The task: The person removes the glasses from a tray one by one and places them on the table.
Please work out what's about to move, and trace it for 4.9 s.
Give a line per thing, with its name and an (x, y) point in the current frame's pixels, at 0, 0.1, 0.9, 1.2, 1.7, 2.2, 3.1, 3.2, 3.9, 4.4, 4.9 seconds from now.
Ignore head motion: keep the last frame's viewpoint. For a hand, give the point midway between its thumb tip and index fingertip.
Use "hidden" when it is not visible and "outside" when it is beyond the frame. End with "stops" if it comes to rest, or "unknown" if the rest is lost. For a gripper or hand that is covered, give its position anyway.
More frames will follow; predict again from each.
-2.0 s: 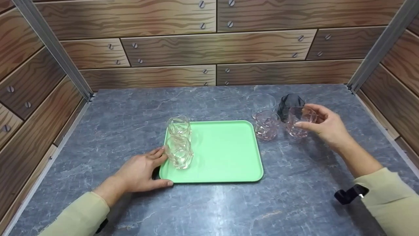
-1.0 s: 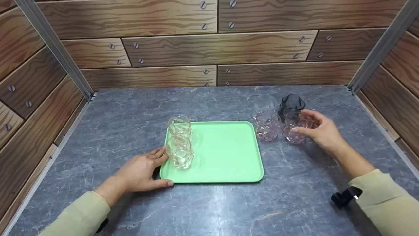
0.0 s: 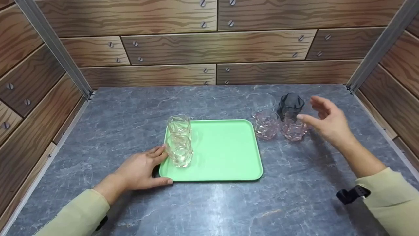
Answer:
pinkish clear faceted glass: (179, 151) (179, 151) (179, 151) (179, 151) (178, 151) (179, 151) (203, 146) (210, 145) (256, 140) (275, 143) (279, 146)
right hand: (309, 110) (305, 106) (227, 123) (204, 137) (187, 146) (183, 148) (208, 144) (214, 143) (261, 138) (279, 140) (284, 144)

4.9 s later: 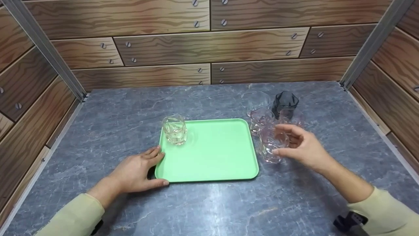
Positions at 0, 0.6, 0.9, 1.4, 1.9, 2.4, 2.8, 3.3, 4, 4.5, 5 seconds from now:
right hand: (279, 142) (276, 145) (276, 145) (276, 146) (279, 142) (272, 128) (235, 122) (198, 115) (182, 123) (179, 126) (180, 129)

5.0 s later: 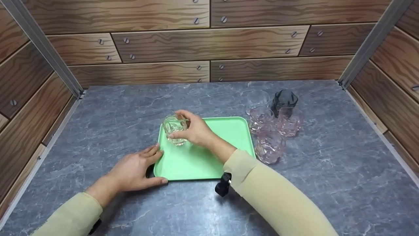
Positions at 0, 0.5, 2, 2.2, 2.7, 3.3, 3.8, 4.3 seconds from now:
pinkish clear faceted glass: (175, 130) (178, 127) (256, 111) (270, 113) (295, 120) (305, 127) (304, 135) (302, 139)
right hand: (179, 127) (182, 124) (258, 109) (274, 111) (299, 118) (309, 125) (307, 132) (305, 136)

